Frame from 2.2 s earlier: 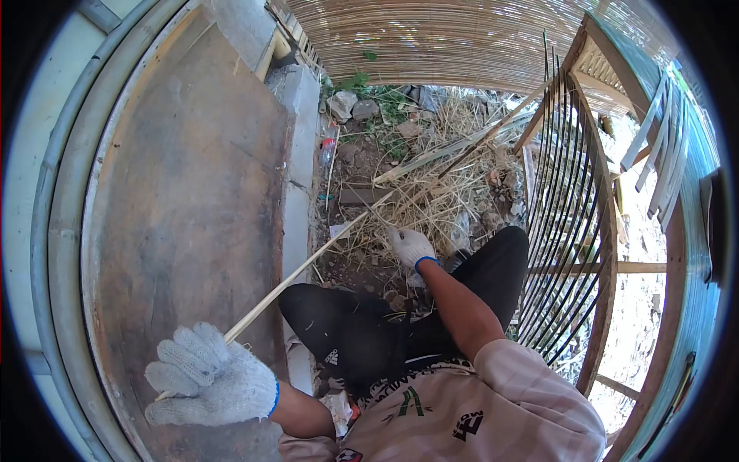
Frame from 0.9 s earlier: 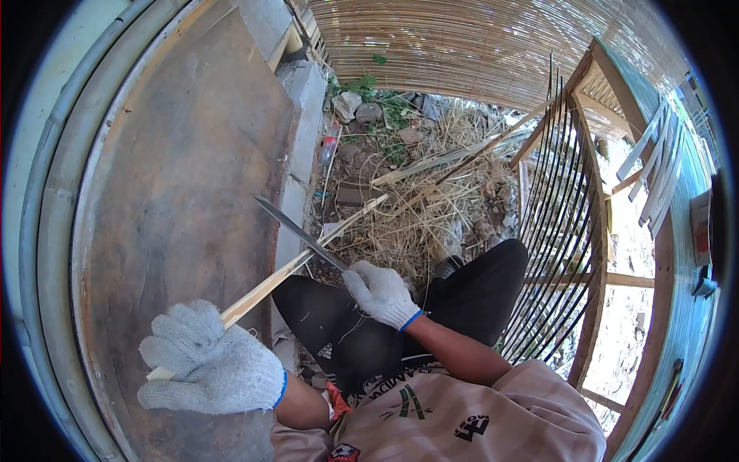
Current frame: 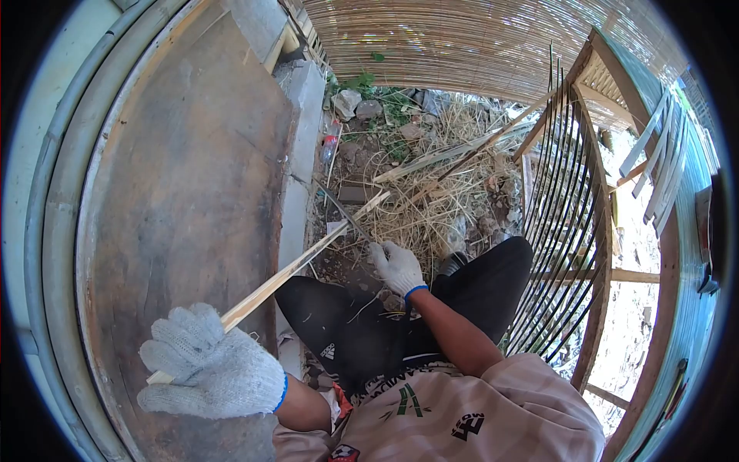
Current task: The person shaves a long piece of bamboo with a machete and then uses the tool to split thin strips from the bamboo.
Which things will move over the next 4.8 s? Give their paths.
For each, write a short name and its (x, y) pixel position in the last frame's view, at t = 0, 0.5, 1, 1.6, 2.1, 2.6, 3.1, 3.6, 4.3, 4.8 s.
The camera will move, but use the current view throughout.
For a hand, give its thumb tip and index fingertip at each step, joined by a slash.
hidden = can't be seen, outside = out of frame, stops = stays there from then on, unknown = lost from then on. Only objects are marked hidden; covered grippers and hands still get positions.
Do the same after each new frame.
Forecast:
long bamboo strip: (289, 270) (295, 271) (298, 269) (300, 285) (311, 267) (319, 248) (313, 250) (308, 247) (310, 216) (305, 225)
steel machete: (351, 219) (365, 214) (376, 209) (361, 219) (356, 223) (359, 224) (367, 218) (378, 207) (347, 203) (378, 207)
left hand: (139, 397)/(191, 375) (140, 400)/(193, 374) (141, 401)/(200, 376) (157, 385)/(203, 354) (157, 398)/(210, 367) (148, 393)/(155, 342) (156, 400)/(206, 371) (116, 365)/(170, 346) (104, 313)/(130, 257) (104, 322)/(113, 269)
right hand: (371, 246)/(381, 254) (385, 237)/(392, 245) (392, 228)/(398, 239) (384, 239)/(389, 246) (380, 247)/(384, 258) (386, 248)/(388, 254) (383, 240)/(388, 251) (397, 228)/(403, 244) (379, 230)/(381, 243) (391, 224)/(392, 242)

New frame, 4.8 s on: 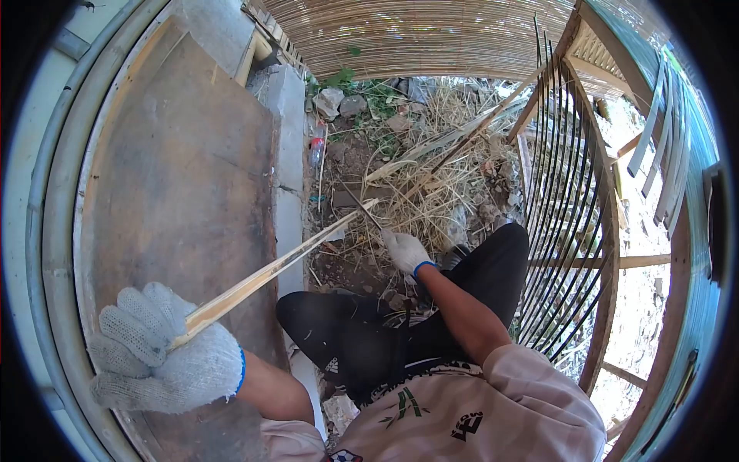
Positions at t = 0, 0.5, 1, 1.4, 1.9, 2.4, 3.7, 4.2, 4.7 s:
long bamboo strip: (281, 264) (283, 263) (283, 263) (285, 258) (279, 254) (264, 268) (289, 320) (290, 348) (297, 333)
steel machete: (368, 214) (352, 220) (367, 223) (347, 224) (352, 210) (354, 197) (370, 210) (349, 203) (342, 203)
left hand: (114, 384)/(108, 345) (110, 380)/(108, 331) (106, 383)/(101, 338) (108, 376)/(101, 328) (98, 343)/(118, 330) (84, 316)/(122, 318) (135, 426)/(171, 414) outside (228, 459)/(237, 444)
right hand: (384, 230)/(388, 247) (372, 242)/(377, 252) (387, 241)/(392, 251) (373, 248)/(377, 255) (371, 238)/(380, 246) (377, 226)/(378, 232) (384, 243)/(382, 262) (345, 250)/(354, 266) (335, 253)/(343, 266)

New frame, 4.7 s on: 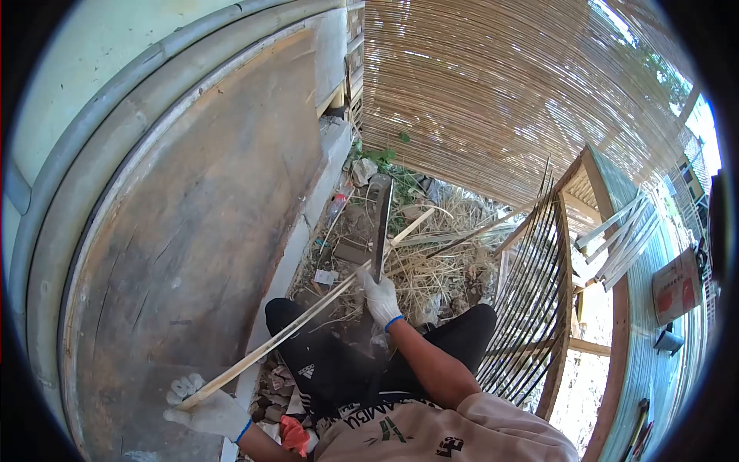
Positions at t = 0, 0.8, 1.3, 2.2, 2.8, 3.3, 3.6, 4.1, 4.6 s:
long bamboo strip: (312, 312) (374, 261) (384, 257) (379, 231) (393, 239) (397, 251) (393, 253) (387, 247) (385, 247)
steel machete: (381, 234) (380, 228) (385, 216) (321, 311) (343, 264) (376, 211) (378, 210) (325, 314) (331, 290)
left hand: (163, 412)/(184, 400) (349, 316)/(340, 307) (344, 335)/(341, 335) (355, 326)/(354, 321) (358, 340)/(354, 323) (349, 365)/(346, 348) (349, 361)/(347, 344) (356, 339)/(356, 332) (353, 341)/(353, 326)
right hand: (359, 268)/(359, 283) (364, 287)/(371, 299) (378, 272)/(387, 273) (371, 333)/(357, 302) (393, 295)/(386, 263) (424, 246)/(415, 214) (421, 254)/(415, 223) (377, 336)/(363, 304) (385, 313)/(375, 280)

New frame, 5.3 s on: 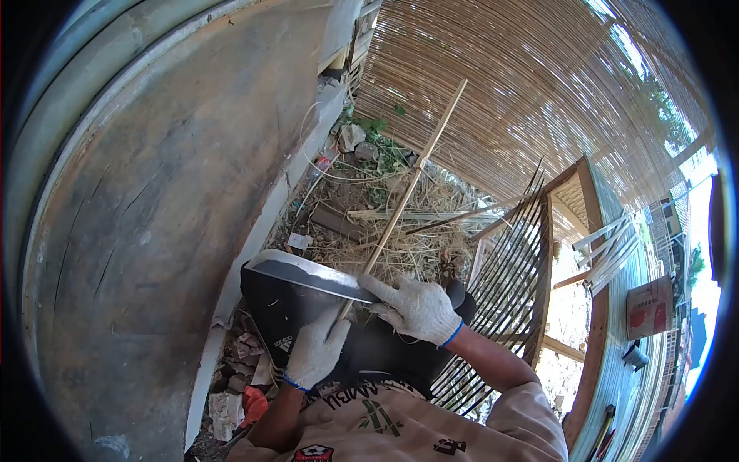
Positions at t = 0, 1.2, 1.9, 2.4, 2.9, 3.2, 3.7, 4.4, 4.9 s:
long bamboo strip: (389, 229) (394, 233) (391, 235) (394, 247) (393, 247) (388, 257) (387, 250) (358, 261) (354, 272)
steel machete: (320, 278) (397, 183) (352, 227) (406, 188) (417, 186) (412, 192) (380, 193) (333, 264) (327, 276)
left hand: (346, 321)/(346, 307) (327, 338)/(332, 325) (329, 338)/(335, 329) (327, 349)/(340, 347) (330, 346)/(351, 356) (339, 344)/(355, 349) (363, 310)/(350, 287) (349, 294)/(360, 299) (343, 309)/(353, 317)
right hand: (375, 311)/(367, 276) (430, 230)/(437, 198) (402, 265)/(398, 231) (426, 245)/(422, 223) (404, 249)/(402, 238) (394, 248)/(395, 238) (380, 255)/(390, 236) (369, 292)/(373, 266) (366, 303)/(369, 279)

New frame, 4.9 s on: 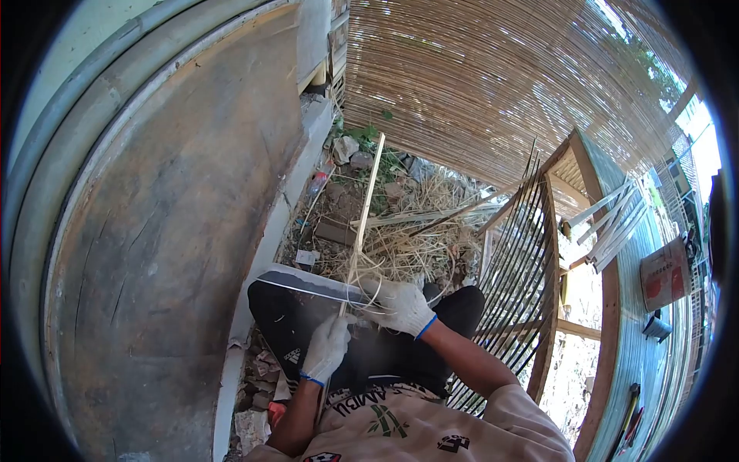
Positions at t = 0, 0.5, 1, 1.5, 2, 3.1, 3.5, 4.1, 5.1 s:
long bamboo strip: (350, 280) (345, 290) (355, 298) (349, 298) (354, 293) (339, 299) (351, 293) (348, 298) (362, 296)
steel machete: (323, 286) (343, 264) (366, 231) (341, 266) (332, 296) (440, 191) (344, 272) (333, 283) (352, 253)
left hand: (342, 317)/(355, 323) (339, 323)/(345, 336) (342, 339)/(346, 353) (345, 327)/(348, 340) (350, 328)/(353, 341) (326, 358)/(330, 371) (335, 342)/(340, 355) (337, 342)/(342, 357) (346, 344)/(350, 359)
right hand: (363, 308)/(365, 284) (380, 286)/(389, 274) (392, 264)/(406, 257) (377, 290)/(389, 276) (376, 307)/(388, 291) (443, 228)/(447, 231) (380, 294)/(393, 277) (375, 308)/(391, 288) (390, 271)/(405, 259)

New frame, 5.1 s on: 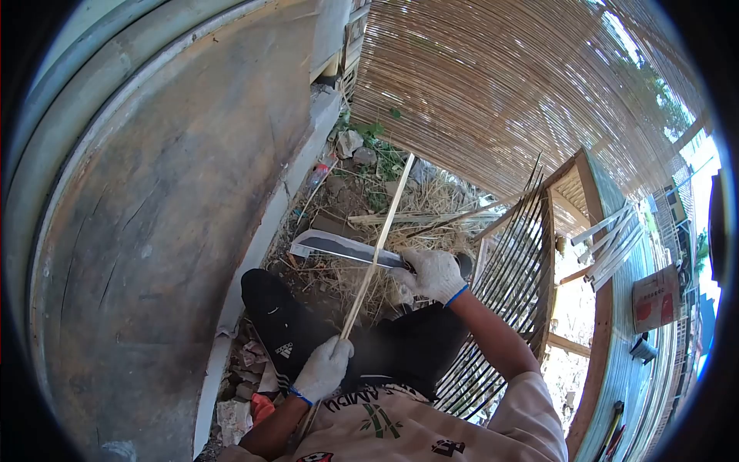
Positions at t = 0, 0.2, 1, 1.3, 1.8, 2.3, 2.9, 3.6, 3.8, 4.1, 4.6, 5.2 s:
long bamboo strip: (361, 295) (358, 291) (345, 310) (364, 330) (332, 288) (360, 281) (358, 272) (347, 282) (352, 300) (364, 313) (327, 296) (342, 295)
steel machete: (356, 251) (348, 259) (369, 230) (436, 178) (376, 227) (372, 210) (319, 274) (313, 280) (351, 219) (398, 181) (348, 248) (315, 292)
left hand: (343, 343)/(345, 358) (342, 338)/(343, 351) (329, 365)/(332, 378) (321, 428)/(317, 423) (315, 339)/(333, 349) (340, 335)/(350, 331) (353, 293)/(359, 297) (343, 302)/(351, 305) (342, 329)/(350, 324) (337, 363)/(345, 353) (322, 318)/(314, 311) (336, 307)/(342, 320)
right hand: (393, 272)/(408, 261) (386, 290)/(402, 277) (401, 244)/(412, 231) (451, 189)/(463, 203) (400, 268)/(404, 257) (362, 274)/(361, 272) (369, 306)/(361, 266) (363, 302)/(351, 269) (393, 257)/(390, 225) (435, 217)/(436, 193) (389, 281)/(388, 265) (354, 316)/(354, 279)

